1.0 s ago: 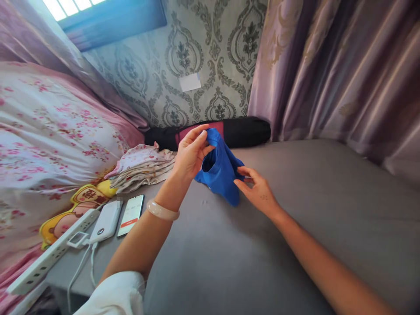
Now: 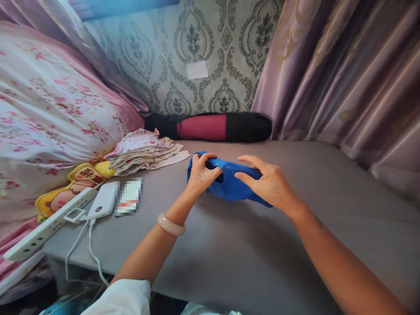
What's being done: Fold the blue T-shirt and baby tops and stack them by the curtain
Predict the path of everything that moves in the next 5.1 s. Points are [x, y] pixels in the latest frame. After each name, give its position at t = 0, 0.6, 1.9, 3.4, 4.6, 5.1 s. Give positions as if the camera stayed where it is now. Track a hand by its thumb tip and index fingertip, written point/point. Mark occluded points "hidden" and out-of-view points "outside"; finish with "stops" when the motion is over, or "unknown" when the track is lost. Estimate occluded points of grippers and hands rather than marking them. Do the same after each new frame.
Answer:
blue Pepsi T-shirt: [230, 182] [232, 191] [244, 190] [253, 142] [256, 139] [247, 152]
left hand: [221, 167]/[218, 158] [225, 175]/[221, 176] [211, 164]/[208, 163] unknown
right hand: [238, 174]/[238, 160] [237, 181]/[232, 173] [274, 171]/[269, 175] [317, 87]/[308, 89] [317, 81]/[305, 83] [345, 78]/[333, 77]

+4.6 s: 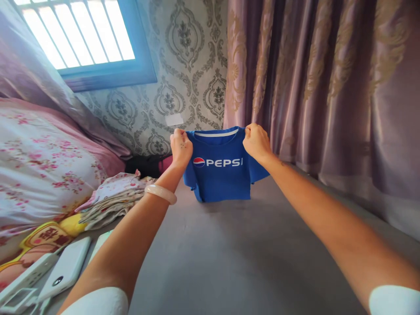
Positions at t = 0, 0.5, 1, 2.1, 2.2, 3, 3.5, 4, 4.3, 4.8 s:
blue Pepsi T-shirt: [222, 170] [212, 182] [215, 216] [222, 229] [222, 230] [220, 231] stops
left hand: [185, 134]/[187, 134] [174, 137]/[174, 135] [164, 147]/[165, 145] [197, 185]/[197, 186] [198, 186]/[198, 187] [198, 186]/[193, 191] [192, 193]/[189, 193] [186, 195]/[181, 196] [180, 195]/[176, 196] [178, 195]/[178, 195]

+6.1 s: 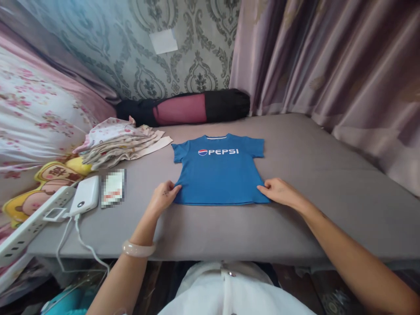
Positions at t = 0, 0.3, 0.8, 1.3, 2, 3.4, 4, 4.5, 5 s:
left hand: [181, 186]/[175, 193] [180, 189]/[174, 191] [218, 168]/[216, 160] [200, 164]/[193, 156] [201, 190]/[199, 176] [268, 150]/[259, 147] [252, 138]/[252, 140] [229, 142]/[227, 140] [233, 148]/[230, 142]
right hand: [258, 187]/[269, 195] [262, 190]/[273, 197] [221, 171]/[221, 162] [236, 167]/[241, 157] [252, 205]/[241, 196] [257, 188]/[271, 193] [259, 191]/[267, 193] [258, 198]/[253, 191] [252, 172]/[245, 172]

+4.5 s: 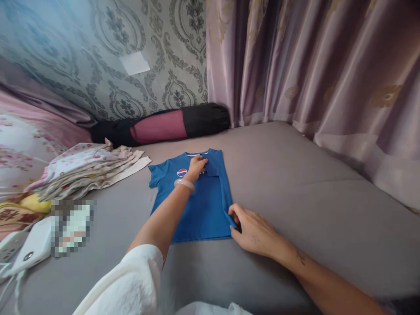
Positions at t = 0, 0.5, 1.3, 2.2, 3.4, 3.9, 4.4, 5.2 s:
left hand: [209, 159]/[206, 157] [212, 165]/[210, 159] [210, 170]/[211, 157] [210, 169]/[209, 155] [199, 163]/[202, 159] [207, 182]/[207, 173] [241, 227]/[236, 206] [154, 215]/[156, 210]
right hand: [237, 227]/[232, 219] [228, 196]/[223, 195] [216, 159]/[217, 152] [216, 163]/[218, 156] [205, 159]/[211, 152] stops

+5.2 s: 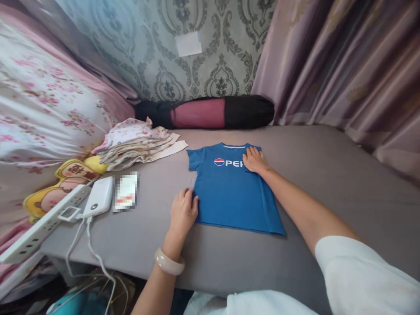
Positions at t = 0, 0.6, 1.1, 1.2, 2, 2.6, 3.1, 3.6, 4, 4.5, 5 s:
left hand: [197, 197]/[196, 193] [194, 194]/[191, 197] [195, 193]/[194, 193] [195, 193]/[193, 190] [202, 195]/[200, 189] [206, 195]/[207, 192] [211, 201]/[215, 194] [220, 210]/[220, 193] [221, 210]/[221, 193] [210, 177]/[211, 177] [193, 172]/[195, 172]
right hand: [244, 155]/[248, 149] [202, 160]/[206, 153] [187, 160]/[193, 154] [188, 161]/[192, 156] [219, 151]/[219, 150] [226, 156]/[225, 152] [224, 155]/[222, 151] [207, 155]/[213, 148] [209, 153]/[213, 146] [235, 150]/[234, 150] [231, 152]/[231, 150]

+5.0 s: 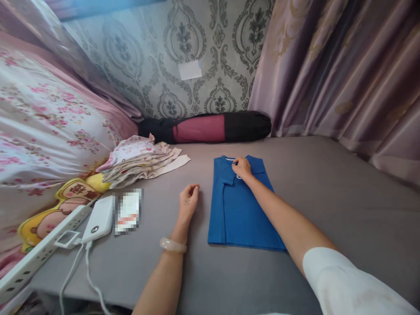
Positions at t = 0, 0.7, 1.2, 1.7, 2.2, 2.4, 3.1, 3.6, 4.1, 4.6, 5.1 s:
left hand: [198, 187]/[200, 187] [199, 187]/[201, 187] [199, 187]/[201, 188] [199, 187]/[200, 188] [203, 189]/[204, 189] [214, 194]/[214, 190] [233, 213]/[226, 195] [233, 214]/[227, 196] [233, 212]/[225, 195] [233, 211]/[225, 194] [231, 208]/[224, 194]
right hand: [234, 165]/[233, 163] [217, 170]/[219, 172] [210, 168]/[216, 161] [212, 166]/[217, 161] [213, 171]/[218, 164] [220, 165]/[223, 160] [245, 166]/[253, 161] [214, 166]/[218, 159] [216, 162]/[222, 158] [225, 161]/[231, 157] [238, 159]/[240, 157]

